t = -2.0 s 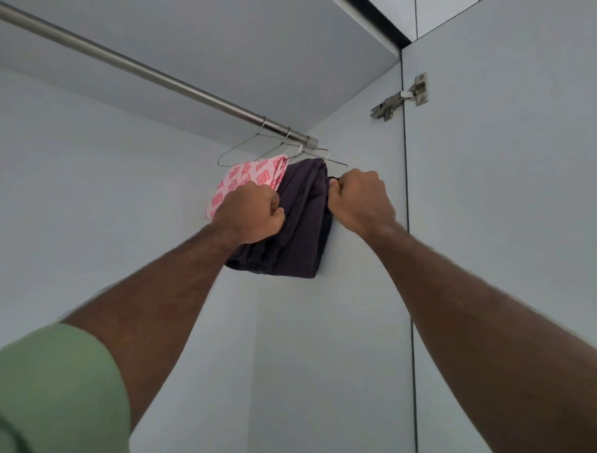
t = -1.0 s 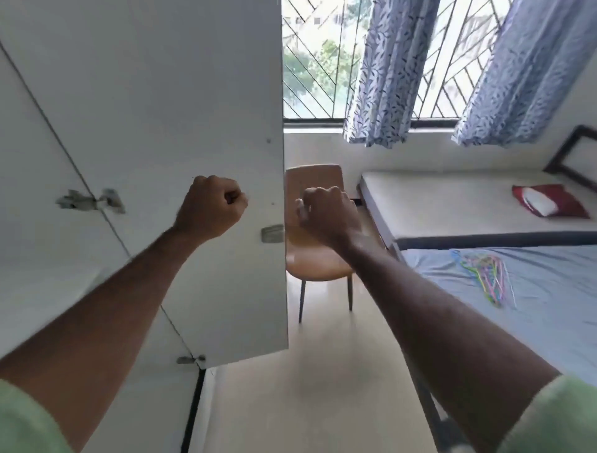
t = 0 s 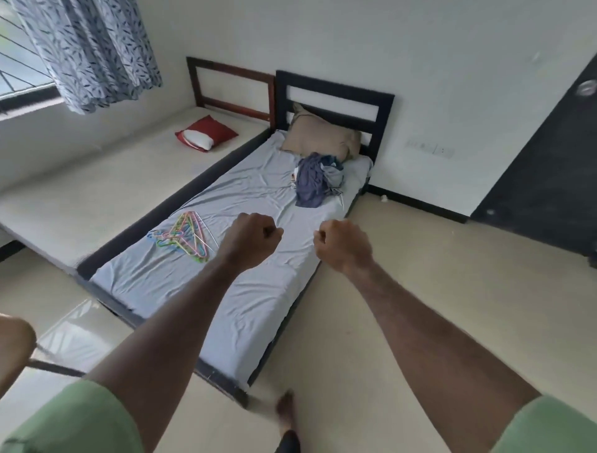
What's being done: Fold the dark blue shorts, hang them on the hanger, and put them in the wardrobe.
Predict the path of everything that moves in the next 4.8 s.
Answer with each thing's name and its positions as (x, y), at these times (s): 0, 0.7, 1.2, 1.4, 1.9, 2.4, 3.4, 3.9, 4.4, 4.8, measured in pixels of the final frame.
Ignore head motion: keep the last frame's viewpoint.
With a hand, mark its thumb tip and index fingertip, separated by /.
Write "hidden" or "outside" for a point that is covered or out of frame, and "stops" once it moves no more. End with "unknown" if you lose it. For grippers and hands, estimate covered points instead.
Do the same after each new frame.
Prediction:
dark blue shorts: (311, 179) (311, 179) (311, 179) (311, 179) (311, 179) (313, 174) (315, 168) (306, 147) (309, 145) (304, 145)
left hand: (277, 231)/(266, 243) (313, 142)/(306, 145) (315, 136)/(314, 138) (309, 134)/(308, 137) (309, 133)/(311, 136) (306, 150)/(309, 150) (318, 143)/(319, 143) (289, 122)/(298, 132) (300, 113)/(299, 118) (287, 105)/(287, 106)
right hand: (320, 231)/(325, 239) (344, 143)/(348, 150) (333, 135)/(334, 137) (329, 136)/(329, 138) (321, 133)/(321, 135) (311, 163)/(318, 162) (323, 139)/(318, 148) (313, 124)/(309, 116) (314, 120)/(317, 119) (323, 133)/(319, 125)

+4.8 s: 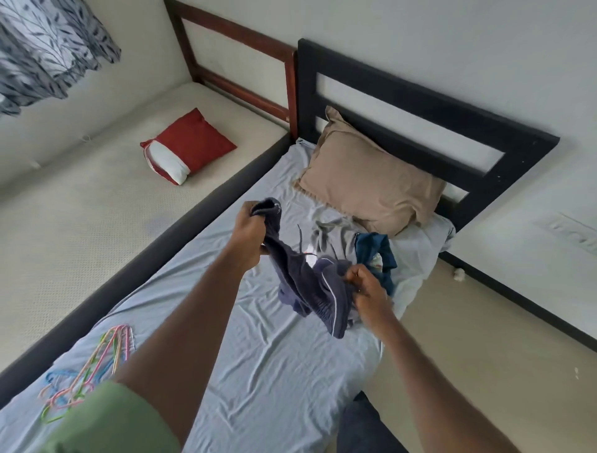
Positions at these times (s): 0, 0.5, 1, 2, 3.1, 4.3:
dark blue shorts: (308, 278) (267, 258) (273, 264) (345, 106) (250, 373) (225, 386)
left hand: (263, 219)/(267, 214) (209, 189)/(215, 177) (158, 160)/(155, 172) (252, 32)/(249, 35) (132, 424)/(132, 417) (259, 395)/(253, 395)
right hand: (352, 297)/(342, 283) (315, 304)/(313, 292) (303, 270)/(304, 257) (436, 40)/(437, 42) outside (300, 357)/(303, 349)

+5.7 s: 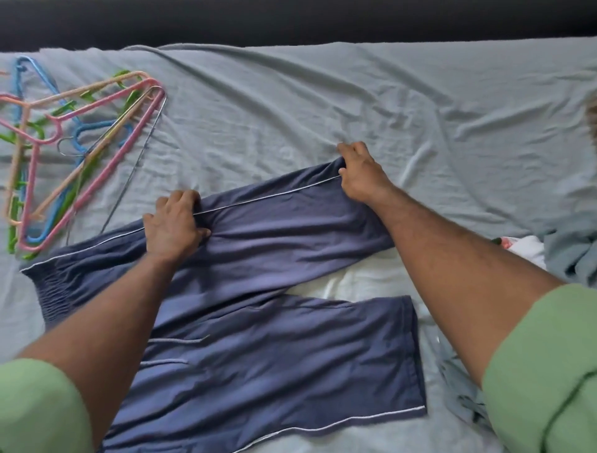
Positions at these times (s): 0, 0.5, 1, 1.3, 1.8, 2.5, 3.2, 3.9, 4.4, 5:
dark blue shorts: (252, 304) (238, 319) (226, 395) (234, 423) (248, 401) (233, 426) (201, 427) outside (181, 443) (173, 445)
left hand: (207, 234)/(196, 206) (193, 228)/(179, 226) (204, 332)/(188, 331) (207, 365)/(185, 373) (211, 434)/(219, 425) (198, 420)/(189, 418) (71, 421)/(78, 394) (17, 398)/(36, 429) (68, 437)/(66, 436) (55, 430)/(23, 428)
right hand: (344, 168)/(339, 147) (374, 189)/(365, 182) (382, 326)/(393, 331) (417, 337)/(416, 341) (414, 392)/(424, 407) (339, 378)/(348, 368) (114, 341)/(129, 329) outside outside outside

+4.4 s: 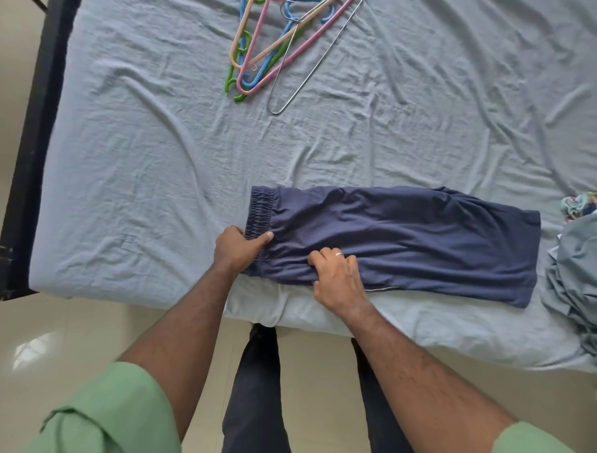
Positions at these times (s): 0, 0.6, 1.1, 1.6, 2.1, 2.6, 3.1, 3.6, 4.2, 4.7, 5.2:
dark blue shorts: (392, 239) (382, 238) (371, 239) (378, 241) (387, 240) (347, 240) (320, 232) (306, 233) (303, 241) stops
metal wire hanger: (308, 51) (308, 51) (308, 51) (308, 51) (308, 51) (308, 51) (308, 51) (308, 51) (308, 51) (319, 45) (297, 85)
left hand: (276, 232)/(254, 242) (260, 229)/(234, 222) (351, 253)/(351, 202) (387, 261)/(401, 197) (400, 258)/(404, 195) (333, 201)/(332, 218) (244, 190)/(264, 217) (269, 237)/(259, 206) (268, 117)/(261, 111) (246, 116)/(242, 115) (258, 103)/(258, 107)
right hand: (318, 279)/(311, 266) (313, 266)/(316, 261) (395, 248)/(395, 241) (498, 252)/(532, 253) (498, 248)/(513, 230) (350, 215)/(370, 185) (248, 227)/(263, 185) (327, 226)/(327, 217) (291, 124)/(286, 121) (262, 83)/(272, 85) (260, 133)/(259, 146)

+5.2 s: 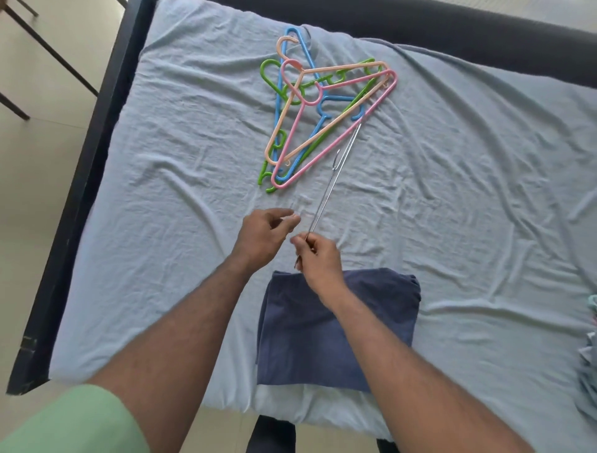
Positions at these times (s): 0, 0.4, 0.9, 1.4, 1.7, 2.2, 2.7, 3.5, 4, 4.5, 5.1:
dark blue shorts: (331, 329) (331, 329) (338, 329) (496, 311) (540, 303) (389, 298) (328, 303) (289, 298) (292, 294) (286, 313) outside
metal wire hanger: (331, 187) (291, 219) (322, 247) (358, 274) (349, 283) (285, 303) (257, 314) (302, 314) (298, 320) (301, 291) (162, 337)
left hand: (298, 216)/(295, 214) (298, 229)/(302, 241) (318, 254)/(329, 266) (355, 278)/(365, 266) (352, 290)/(351, 281) (268, 287)/(282, 289) (236, 306)/(244, 319) (298, 312)/(310, 311) (237, 336)/(222, 340) (235, 347)/(225, 352) (91, 410)/(55, 365)
right hand: (296, 239)/(295, 253) (319, 272)/(327, 271) (395, 311)/(397, 316) (578, 289)/(574, 284) (572, 270)/(580, 254) (339, 296)/(345, 277) (266, 310)/(269, 309) (301, 330)/(295, 304) (294, 324)/(283, 333) (299, 297)/(285, 304) (101, 407)/outside

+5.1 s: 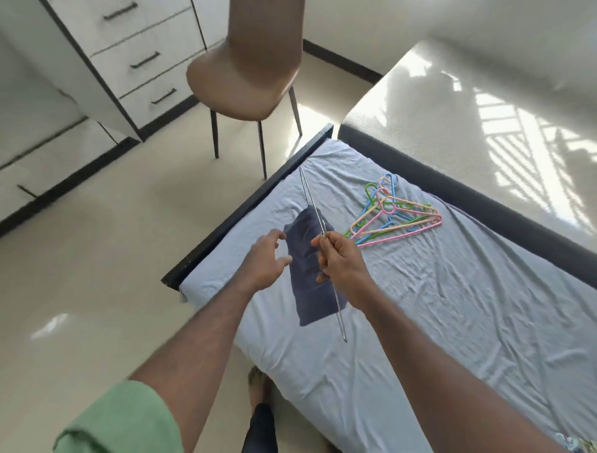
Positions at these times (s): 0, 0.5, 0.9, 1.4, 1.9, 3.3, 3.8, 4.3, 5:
dark blue shorts: (310, 271) (61, 142) outside hidden hidden hidden hidden hidden hidden
metal wire hanger: (324, 245) (5, 34) hidden hidden hidden hidden hidden hidden hidden
left hand: (291, 257)/(285, 241) outside unknown
right hand: (323, 241)/(312, 248) outside unknown

